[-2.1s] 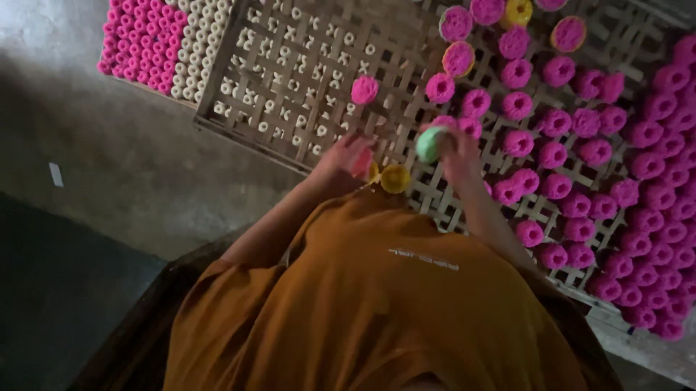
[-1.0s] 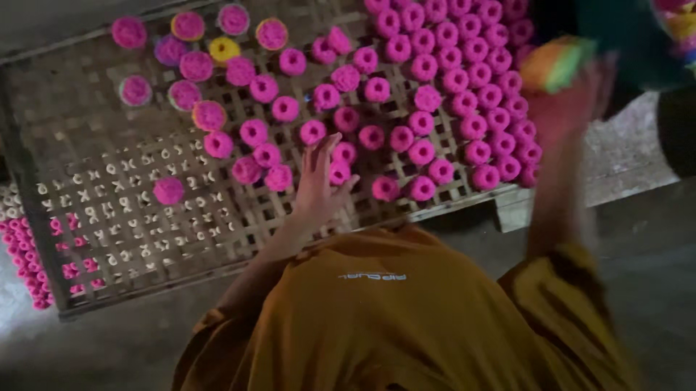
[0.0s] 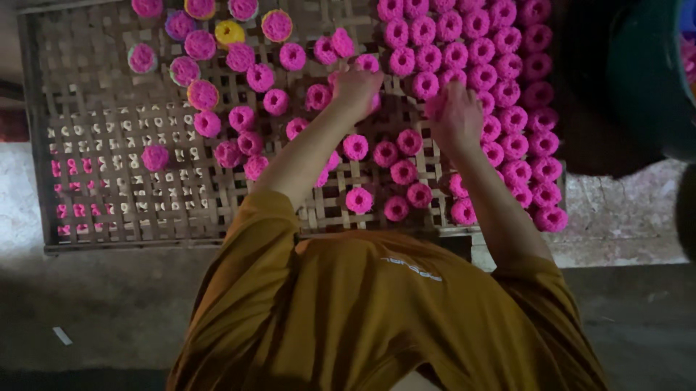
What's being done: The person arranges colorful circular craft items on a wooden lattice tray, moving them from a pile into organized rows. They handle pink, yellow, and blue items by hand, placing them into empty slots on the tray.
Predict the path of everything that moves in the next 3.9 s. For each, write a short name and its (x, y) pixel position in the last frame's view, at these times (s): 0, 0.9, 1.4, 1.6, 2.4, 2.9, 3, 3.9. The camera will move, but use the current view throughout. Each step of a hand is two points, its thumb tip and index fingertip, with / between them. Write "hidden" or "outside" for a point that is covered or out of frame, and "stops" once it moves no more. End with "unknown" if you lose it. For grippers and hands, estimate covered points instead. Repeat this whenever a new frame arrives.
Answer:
pink ring: (372, 101) (398, 99) (405, 99) stops
pink ring: (436, 108) (427, 122) (435, 123) stops
pink ring: (385, 153) (385, 153) (384, 171) (400, 141) (419, 133) stops
pink ring: (409, 142) (409, 142) (428, 157) (426, 160) (450, 156) stops
pink ring: (403, 172) (403, 172) (403, 172) (403, 172) (414, 184) (452, 187) (469, 165) (469, 165)
pink ring: (356, 147) (356, 147) (355, 149) (355, 150) (355, 153) (379, 148) (397, 152) (418, 136)
pink ring: (419, 194) (419, 194) (419, 194) (419, 194) (419, 194) (419, 194) (425, 198) (448, 178)
left hand: (368, 93)/(374, 80) (384, 106)/(383, 91) (388, 156)/(384, 145) (398, 132)/(391, 119) (345, 154)/(358, 134) (375, 149)/(373, 135) (393, 147)/(387, 134) (414, 130)/(418, 118)
right hand: (435, 106)/(442, 97) (415, 134)/(415, 124) (432, 150)/(442, 134) (436, 151)/(442, 136) (421, 177)/(426, 167) (439, 182)/(444, 172) (426, 195)/(432, 183) (409, 201)/(409, 188)

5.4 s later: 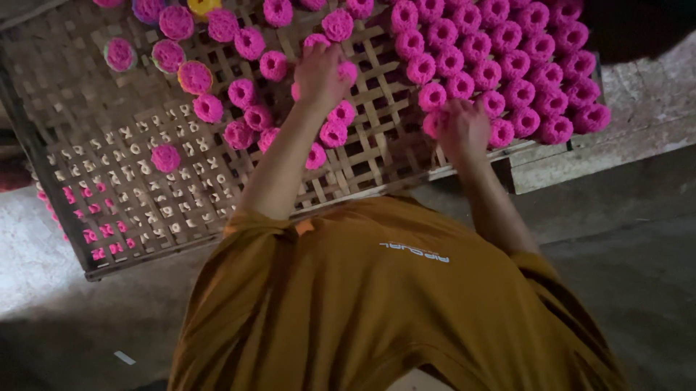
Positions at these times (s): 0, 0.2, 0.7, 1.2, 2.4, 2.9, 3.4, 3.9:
pink ring: (435, 123) (436, 124) (435, 122) (440, 120) (484, 113) (484, 113) (484, 113) hidden
pink ring: (346, 73) (371, 79) (377, 94) (404, 106) (455, 119) (455, 119) (455, 119) hidden
pink ring: (341, 113) (341, 113) (341, 113) (341, 113) (355, 115) (452, 155) (462, 143) (436, 129)
pink ring: (300, 14) (300, 14) (300, 14) (300, 14) hidden hidden hidden outside
left hand: (345, 79)/(340, 63) (367, 82)/(362, 68) (374, 97)/(368, 81) (398, 109)/(395, 93) (348, 119)/(351, 98) (447, 156)/(443, 128) (397, 126)/(399, 112) (303, 3)/outside
right hand: (443, 115)/(445, 110) (449, 106)/(449, 99) (438, 92)/(441, 80) (448, 118)/(453, 101) (451, 140)/(459, 129) (457, 158)/(469, 144) (475, 139)/(480, 133) outside

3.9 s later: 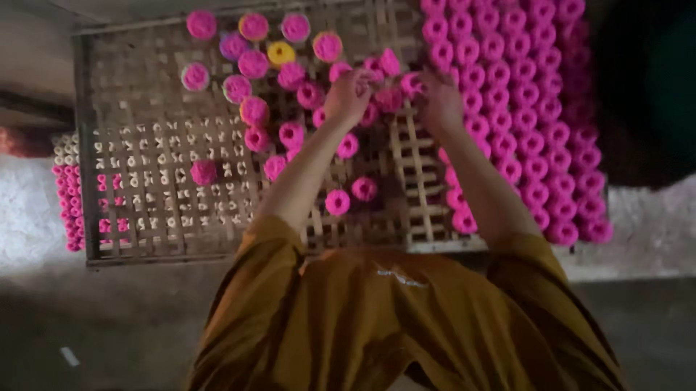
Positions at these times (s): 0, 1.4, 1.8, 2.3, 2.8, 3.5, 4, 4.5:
pink ring: (389, 62) outside stops
pink ring: (372, 72) outside outside stops
pink ring: (412, 84) (412, 84) (403, 105) (397, 97) (388, 32) outside stops
pink ring: (340, 73) hidden (326, 78) (332, 71) (363, 30) outside stops
pink ring: (388, 99) (388, 99) (388, 99) (388, 99) (388, 99) (372, 111) (406, 60) (402, 53)
pink ring: (368, 113) (368, 113) (368, 113) (368, 113) (368, 113) (368, 113) (362, 105) (381, 58)
left hand: (369, 89)/(369, 74) outside (324, 89)/(331, 74) (337, 93)/(339, 60) (367, 48)/(353, 30) (348, 73)/(350, 66) (358, 99)/(355, 81) (376, 56)/(364, 40)
right hand: (421, 94)/(414, 82) outside (400, 91)/(397, 83) (399, 93)/(394, 76) (401, 30)/(398, 13) (370, 100)/(364, 90) (406, 59)/(412, 41) (418, 42)/(417, 29)

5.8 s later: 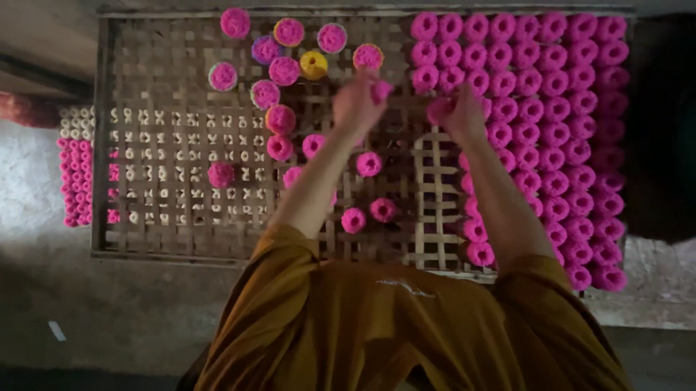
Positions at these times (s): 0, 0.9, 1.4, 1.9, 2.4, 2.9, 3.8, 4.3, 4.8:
pink ring: (440, 111) (442, 111) (452, 120) (452, 120) (452, 120) (452, 120) hidden hidden hidden
pink ring: (378, 91) (411, 121) (413, 111) (425, 110) (425, 110) (425, 110) hidden hidden hidden
pink ring: (349, 151) (349, 151) (349, 151) (349, 151) (381, 139) (423, 134) (432, 130) (432, 130) hidden
pink ring: (369, 164) (369, 164) (369, 164) (369, 164) (428, 151) (448, 137) (457, 135) (457, 135) hidden
pink ring: (314, 146) (314, 146) (314, 146) (314, 146) (314, 146) (314, 146) (365, 146) (431, 156) (430, 149)
pink ring: (382, 210) (382, 210) (382, 210) (382, 210) (382, 210) (382, 210) (413, 201) (454, 157) (454, 152)
left hand: (379, 96)/(375, 85) (412, 113)/(397, 101) (413, 104)/(398, 93) (373, 104)/(374, 90) (376, 135)/(370, 121) (426, 128)/(414, 120) (360, 147)/(353, 136) (427, 155)/(416, 140) (322, 160)/(323, 148)
right hand: (436, 103)/(451, 91) (448, 102)/(449, 93) (468, 123)/(474, 115) (396, 156)/(399, 145) (421, 141)/(428, 131) (461, 127)/(464, 115) (417, 191)/(419, 184) (461, 149)/(467, 137) (383, 170)/(383, 156)

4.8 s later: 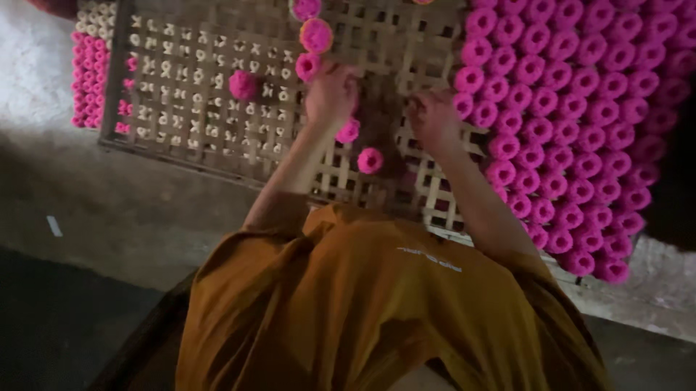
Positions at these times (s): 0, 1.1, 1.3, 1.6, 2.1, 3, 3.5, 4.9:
orange-yellow plastic mold: outside outside outside outside hidden hidden hidden (400, 84)
pale green plastic mold: (306, 8) (306, 8) (306, 8) (306, 8) (306, 8) (306, 8) (306, 8) (384, 32)
pink ring: (306, 8) (306, 8) (306, 8) (306, 8) (306, 8) (306, 8) (306, 8) (383, 35)
pink ring: (347, 130) (347, 130) (347, 130) (347, 130) (347, 130) (454, 161) (459, 159) (499, 155)
pink ring: (370, 161) (370, 161) (370, 161) (370, 161) (370, 161) (490, 168) (487, 163) (525, 160)
left hand: (354, 86)/(357, 74) (469, 148)/(467, 127) (459, 135)/(449, 120) (464, 131)/(456, 113) (373, 100)/(371, 99) (456, 164)/(453, 145) (458, 158)/(452, 142) (383, 39)/(387, 20)
right hand: (414, 110)/(417, 95) (497, 140)/(505, 126) (503, 139)/(504, 122) (506, 137)/(508, 125) (418, 155)/(419, 146) (499, 170)/(505, 155) (501, 165)/(507, 150) (406, 102)/(397, 77)

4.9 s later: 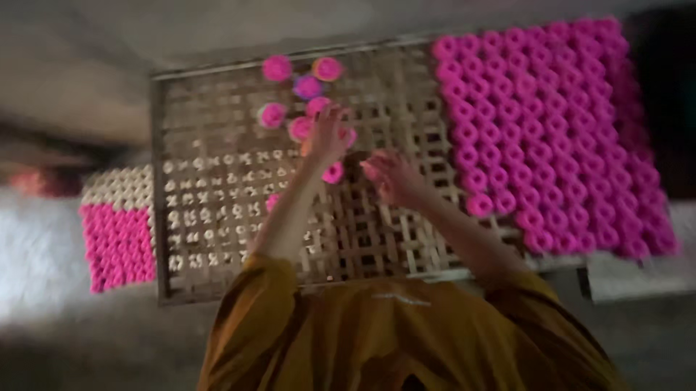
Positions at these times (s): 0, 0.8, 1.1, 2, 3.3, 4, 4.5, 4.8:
yellow plastic mold: (329, 98) (329, 98) (329, 98) (329, 98) (365, 136) (355, 221) stops
orange-yellow plastic mold: (373, 168) (440, 206) (486, 212) (461, 168) (450, 126) stops
pale green plastic mold: (346, 137) (420, 175) (414, 193) (413, 214) (484, 198) (462, 209) (430, 200) (435, 197)
pink ring: (373, 168) (436, 205) hidden hidden hidden hidden hidden hidden
pink ring: (346, 137) (424, 176) (419, 194) (417, 221) (386, 260) stops
left hand: (347, 134)/(346, 118) (411, 188)/(419, 157) (406, 201)/(409, 170) (416, 222)/(397, 186) (370, 143)/(350, 111) (364, 220)/(337, 192) (364, 224)/(340, 195) (365, 225)/(340, 196)
right hand: (383, 179)/(369, 161) (450, 204)/(453, 203) (477, 227)/(493, 222) (460, 195)/(474, 172) (456, 213)/(472, 202) (438, 215)/(449, 199) (430, 211)/(438, 196) (450, 193)/(446, 189)

